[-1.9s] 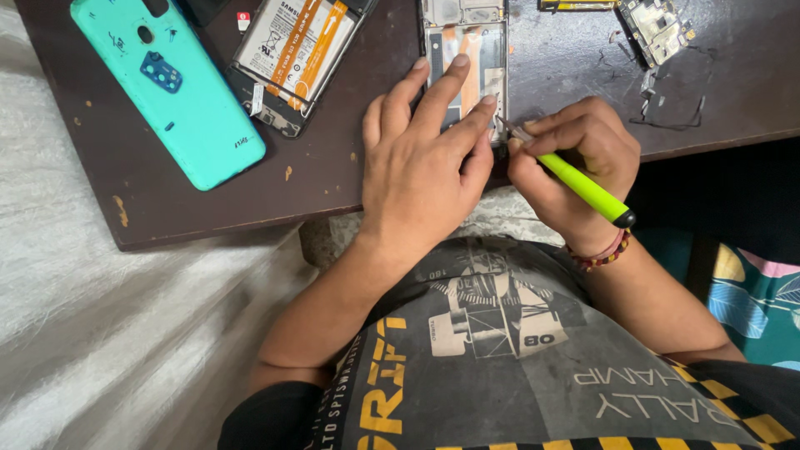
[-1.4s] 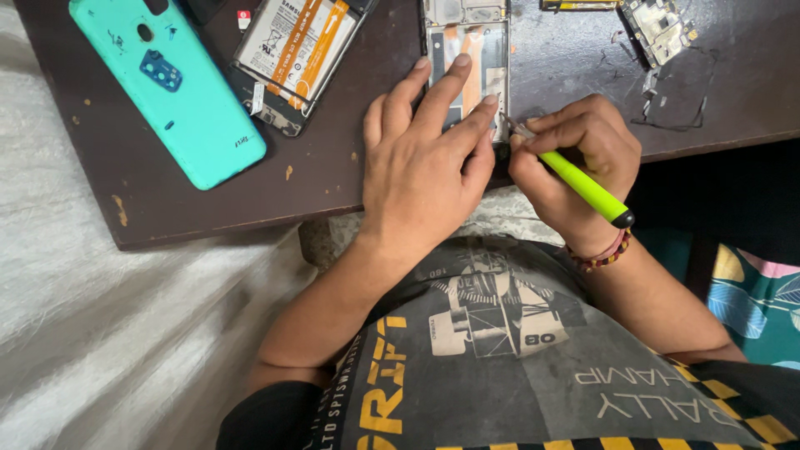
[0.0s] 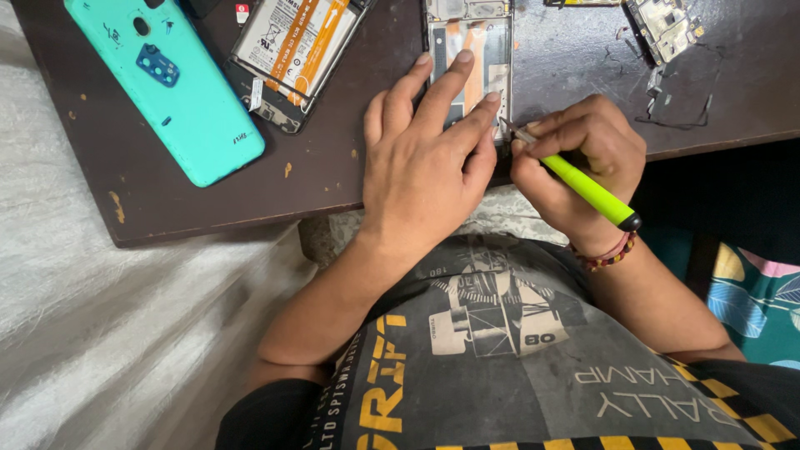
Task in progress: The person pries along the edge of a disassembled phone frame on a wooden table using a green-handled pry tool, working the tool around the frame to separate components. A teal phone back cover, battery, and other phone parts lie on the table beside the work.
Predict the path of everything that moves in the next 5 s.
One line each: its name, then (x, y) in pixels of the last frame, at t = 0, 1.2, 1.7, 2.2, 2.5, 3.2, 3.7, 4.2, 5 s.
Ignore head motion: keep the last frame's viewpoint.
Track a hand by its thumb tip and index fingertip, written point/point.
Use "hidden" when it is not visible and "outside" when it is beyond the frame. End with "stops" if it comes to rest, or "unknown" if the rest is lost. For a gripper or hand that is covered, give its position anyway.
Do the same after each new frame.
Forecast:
green-handled pry tool: (575, 177) (573, 176) (575, 177) (575, 177) (571, 174) (573, 173) (569, 166) (560, 162) (556, 161)
right hand: (518, 145)/(540, 146) (520, 143)/(542, 149) (519, 142)/(541, 147) (519, 143)/(541, 145) (520, 137)/(541, 144) (521, 138)/(545, 141) (516, 133)/(539, 139) stops

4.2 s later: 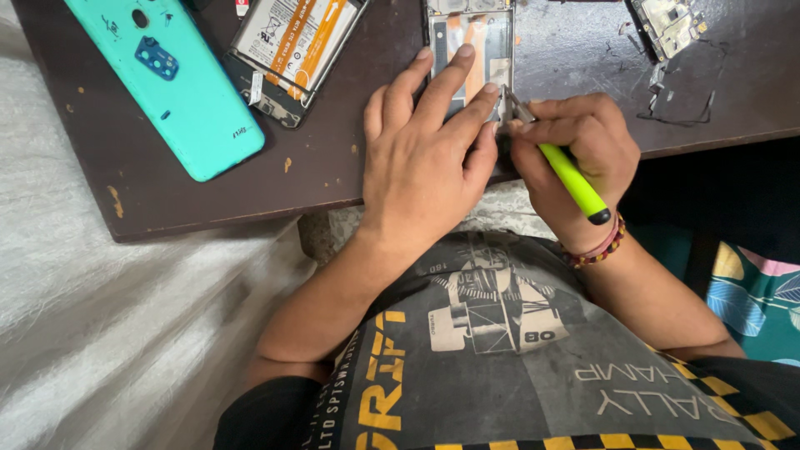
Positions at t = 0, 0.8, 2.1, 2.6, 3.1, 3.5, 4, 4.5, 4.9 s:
green-handled pry tool: (559, 161) (555, 160) (585, 171) (598, 156) (582, 172) (591, 162) (584, 166) (574, 176) (569, 181)
left hand: (487, 129)/(491, 90) (488, 129)/(492, 91) (475, 127)/(481, 110) (477, 126)/(481, 102) stops
right hand: (515, 128)/(534, 133) (512, 127)/(532, 133) (526, 142)/(553, 143) (535, 146)/(555, 146) (519, 153)/(540, 152) (525, 147)/(547, 146) (519, 148)/(541, 149) (511, 153)/(533, 152) (507, 158)/(527, 158)

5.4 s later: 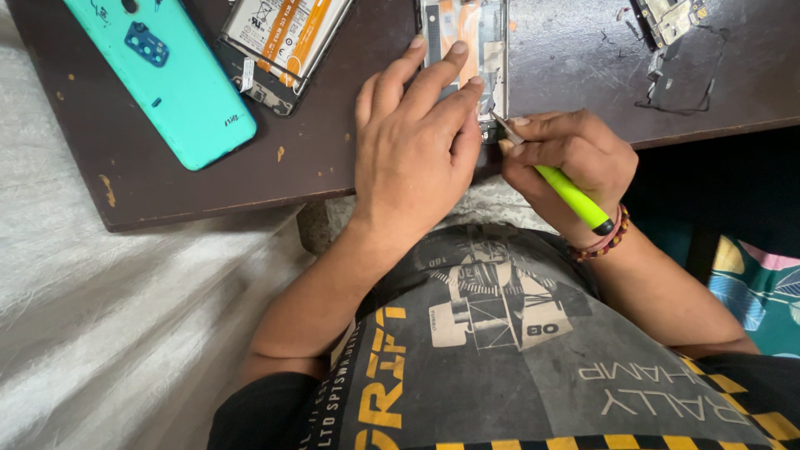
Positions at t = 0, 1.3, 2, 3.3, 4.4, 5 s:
green-handled pry tool: (555, 177) (573, 165) (591, 156) (563, 169) (560, 170) (546, 174)
right hand: (500, 150)/(524, 155) (515, 143)/(545, 145) (527, 137)/(554, 138) (504, 141)/(529, 145) (505, 138)/(529, 144) (500, 137)/(520, 144)

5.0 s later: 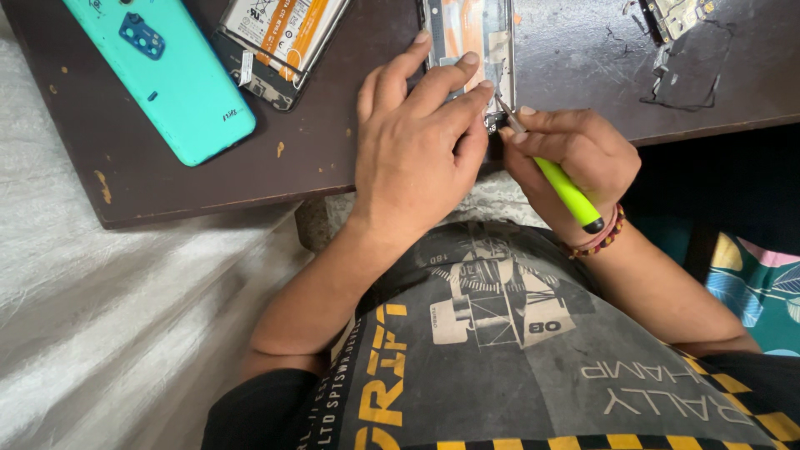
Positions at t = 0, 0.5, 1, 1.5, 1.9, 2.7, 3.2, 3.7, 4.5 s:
green-handled pry tool: (551, 171) (547, 166) (567, 162) (546, 169) (541, 163) (574, 158) (553, 164) (550, 154) (552, 162)
right hand: (504, 134)/(525, 141) (507, 127)/(532, 142) (515, 130)/(543, 135) (503, 131)/(525, 141) (503, 125)/(521, 135) (522, 119)/(548, 127) (508, 122)/(531, 130) stops

